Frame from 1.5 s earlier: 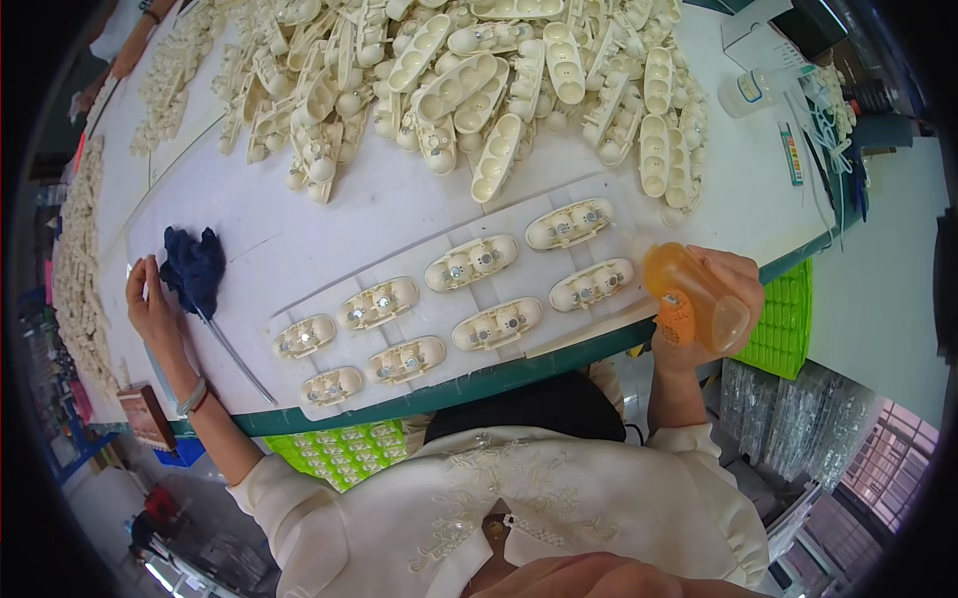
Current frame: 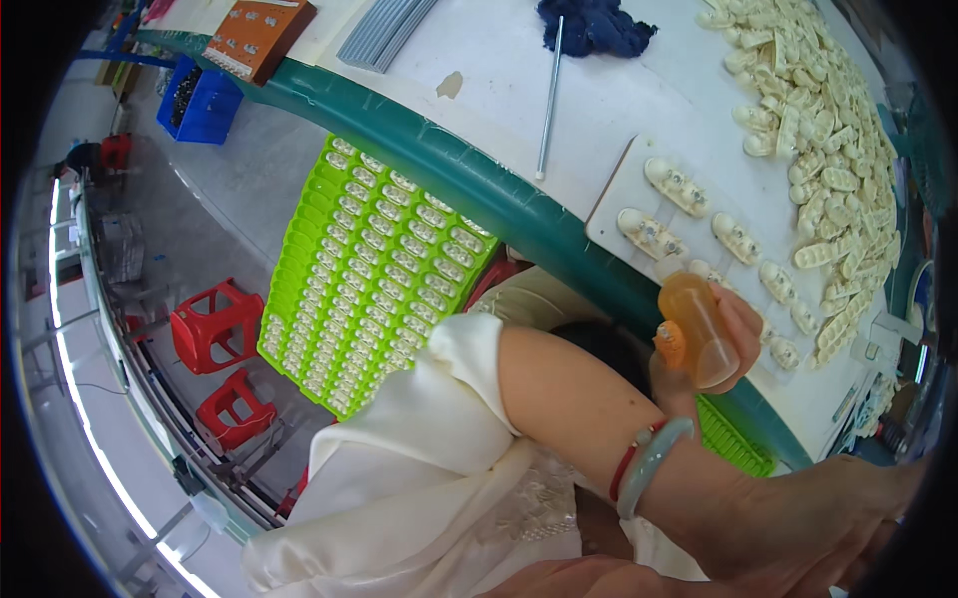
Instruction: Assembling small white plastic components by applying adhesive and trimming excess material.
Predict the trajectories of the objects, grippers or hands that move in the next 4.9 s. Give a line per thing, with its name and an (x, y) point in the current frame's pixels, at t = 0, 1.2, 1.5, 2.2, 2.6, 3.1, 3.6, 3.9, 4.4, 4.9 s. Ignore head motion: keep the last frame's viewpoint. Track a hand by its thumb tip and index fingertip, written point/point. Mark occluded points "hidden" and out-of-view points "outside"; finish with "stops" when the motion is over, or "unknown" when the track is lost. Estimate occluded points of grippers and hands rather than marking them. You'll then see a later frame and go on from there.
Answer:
amber glue squeeze bottle: (698, 329) (707, 327) (701, 330) (709, 341) (709, 353) (734, 381) (711, 381) (723, 388) stops
right hand: (651, 321)/(730, 305) (656, 325)/(731, 303) (656, 320)/(731, 304) (659, 347)/(732, 325) (668, 347)/(733, 335) (697, 369)/(757, 369) (705, 380)/(734, 371) (702, 391)/(747, 384) (698, 400)/(748, 390) (713, 397)/(744, 386)

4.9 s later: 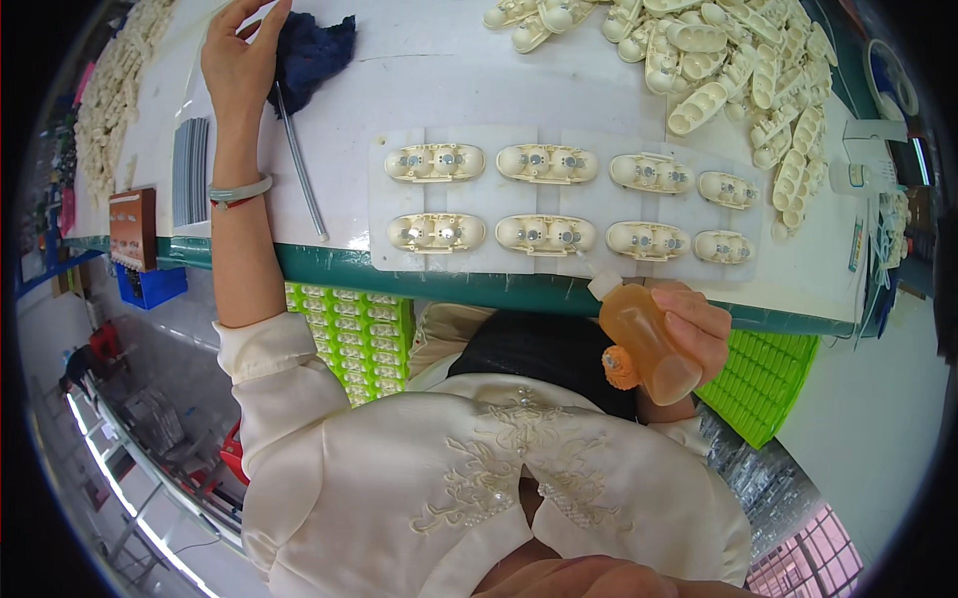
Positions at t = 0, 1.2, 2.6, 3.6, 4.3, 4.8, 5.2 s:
amber glue squeeze bottle: (648, 341) (683, 346) (731, 348) (749, 349) (761, 348) stops
left hand: (283, 2)/outside (276, 6)/outside (269, 14)/(263, 6) (264, 18)/(259, 10) (255, 24)/(247, 16) stops
right hand: (636, 348)/(669, 322) (666, 351)/(700, 333) (707, 355)/(737, 336) (728, 350)/(752, 336) (736, 351)/(763, 335) stops

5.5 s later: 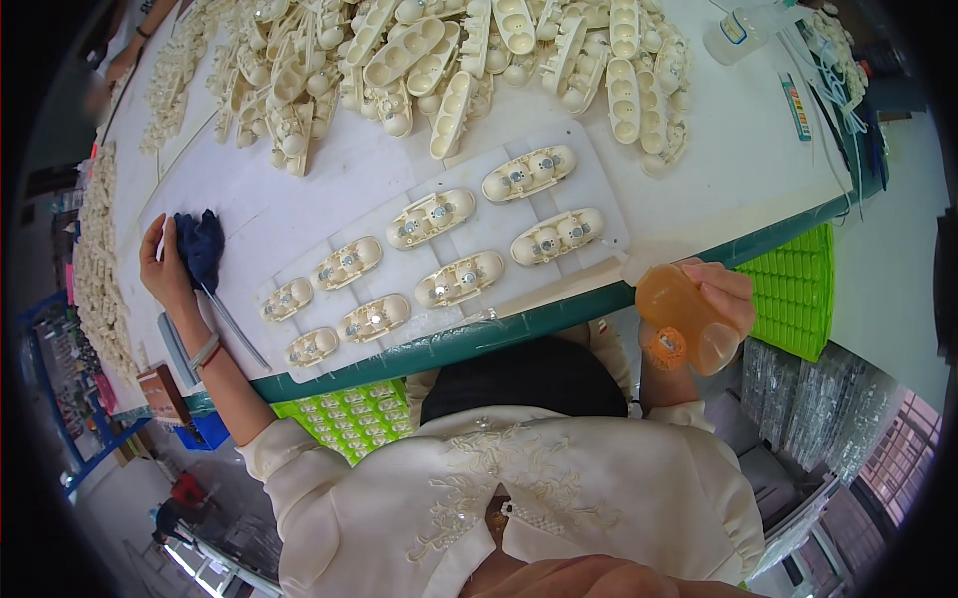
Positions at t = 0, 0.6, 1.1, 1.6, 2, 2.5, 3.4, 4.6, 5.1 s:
amber glue squeeze bottle: (684, 315) (660, 312) (719, 292) (795, 92) (773, 57) (780, 68) stops
white oval plastic shell: (286, 299) (286, 299) (286, 299) (286, 299) (286, 299) (286, 299) (286, 301) (384, 500) (358, 483)
white oval plastic shell: (557, 236) (557, 236) (557, 236) (557, 236) (557, 236) (557, 236) (576, 358) (282, 399) (277, 412)
left hand: (168, 223)/(162, 219) (168, 223)/(162, 218) (168, 222)/(162, 217) (159, 226)/(151, 221) (142, 240)/(130, 231) (247, 323)/(227, 285) (286, 307)/(265, 276) (391, 500)/(391, 497) (366, 477)/(366, 486)
right hand: (670, 319)/(692, 289) (624, 332)/(680, 293) (695, 311)/(737, 270) (790, 104)/(826, 84) (769, 64)/(801, 39) (759, 147)/(814, 114) (613, 351)/(621, 294) (297, 383)/(287, 371) (349, 411)/(347, 411)

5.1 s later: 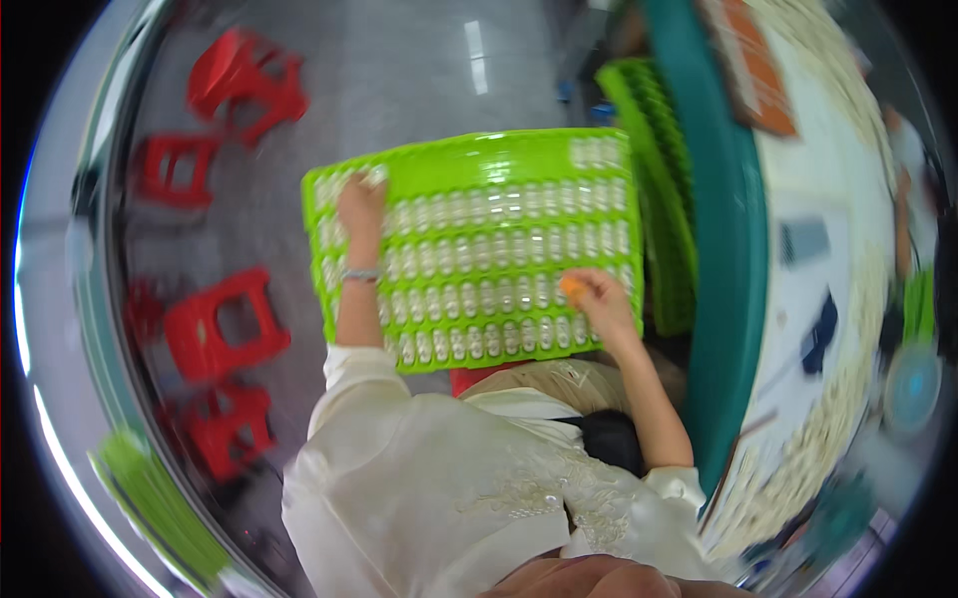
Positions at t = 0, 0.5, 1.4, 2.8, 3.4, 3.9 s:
white oval plastic shell: hidden (741, 524) (698, 514) hidden hidden hidden
white oval plastic shell: (749, 448) (749, 448) (762, 450) (391, 172) hidden hidden
white oval plastic shell: (727, 510) (727, 510) (727, 510) (727, 510) (727, 510) (747, 564)
left hand: (382, 190)/(361, 181) (590, 186)/(593, 153) (756, 433)/(772, 431) (406, 180)/(374, 170) (730, 480)/(749, 477) (743, 469)/(758, 454)
right hand: (572, 288)/(564, 276) (726, 525)/(739, 519) (694, 524)/(715, 519) (626, 350)/(627, 343) (704, 528)/(726, 523) (726, 559)/(739, 556)

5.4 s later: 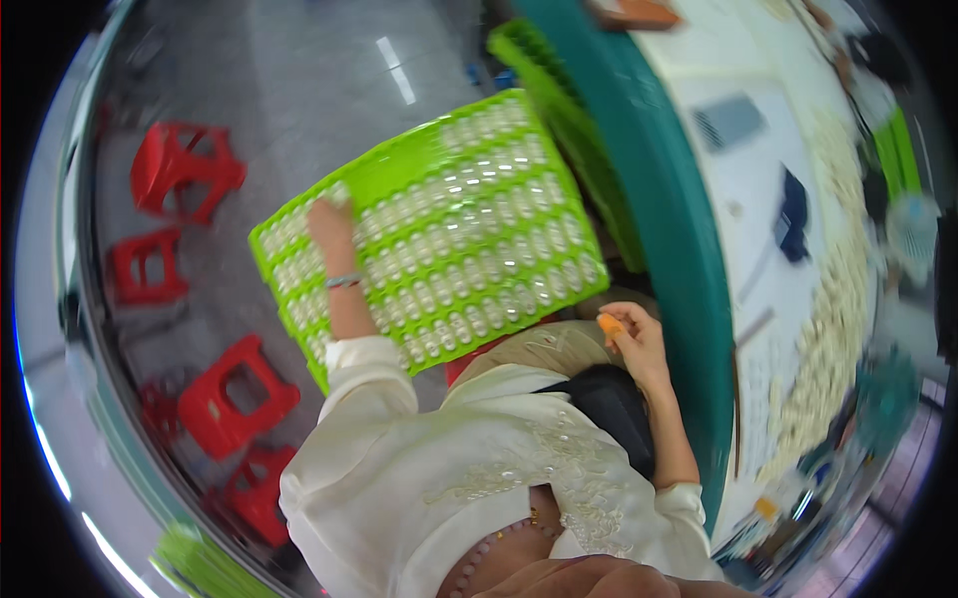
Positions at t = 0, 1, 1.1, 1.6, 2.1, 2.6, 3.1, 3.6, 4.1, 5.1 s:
white oval plastic shell: hidden (820, 337) (815, 320) (339, 280) (339, 195) (347, 191) hidden hidden hidden hidden
white oval plastic shell: hidden (756, 470) (742, 466) (454, 170) (426, 152) (425, 147) hidden hidden hidden hidden
white oval plastic shell: hidden hidden hidden hidden hidden hidden hidden hidden (781, 326) (761, 358)
left hand: (344, 203)/(323, 210) (793, 350)/(806, 329) (804, 342)/(818, 317) (349, 298)/(336, 282) (354, 208)/(333, 206) (439, 158)/(404, 143) (535, 140)/(538, 120) (794, 330)/(821, 316) (769, 329)/(814, 309) (748, 350)/(766, 348)
right hand: (601, 320)/(598, 310) (751, 465)/(770, 455) (728, 468)/(750, 457) (457, 187)/(472, 176) (439, 183)/(463, 184) (524, 271)/(529, 269) (613, 348)/(608, 335) (771, 427)/(793, 413) (771, 347)/(784, 326) (834, 386)/(825, 358)

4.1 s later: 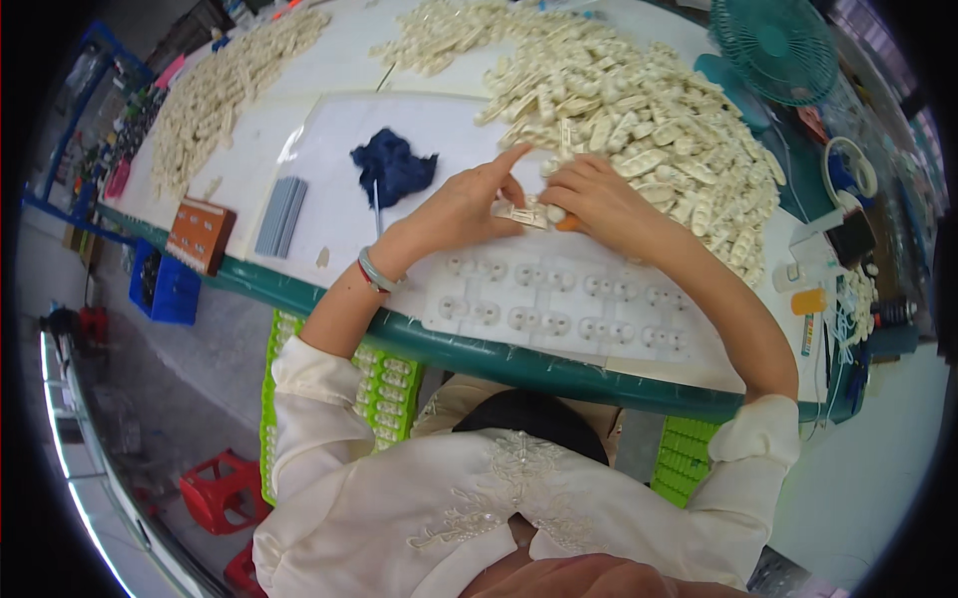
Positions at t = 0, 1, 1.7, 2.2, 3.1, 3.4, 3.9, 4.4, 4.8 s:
white oval plastic shell: (521, 214) (466, 298) stops
white oval plastic shell: hidden (603, 233) (541, 315) (532, 316) stops
white oval plastic shell: hidden (635, 229) (561, 284) (621, 328) (603, 326) stops
white oval plastic shell: hidden (641, 175) (565, 235) (633, 300) (664, 334) stops
white oval plastic shell: hidden (507, 235) (507, 235) (507, 235) (507, 235) (509, 235) (472, 262) stops
white oval plastic shell: hidden (556, 162) (556, 162) (556, 162) (556, 162) (553, 165) (534, 269) (543, 272) (543, 272)
white oval plastic shell: hidden hidden hidden hidden hidden hidden (538, 167) (550, 195) (653, 287)
left hand: (516, 231)/(532, 151) (447, 308)/(455, 287) (507, 337)/(499, 313) (600, 341)/(603, 307) (556, 307)/(565, 275) (495, 238)/(497, 219) (467, 287)/(465, 272) (514, 140)/(507, 108) (525, 190)/(533, 166)
right hand: (569, 224)/(544, 199) (660, 158)/(619, 153) (558, 229)/(543, 212) (635, 308)/(632, 279) (663, 339)/(671, 294) (590, 199)/(572, 188) (541, 295)/(542, 263) (562, 202)/(547, 184) (665, 311)/(661, 282)

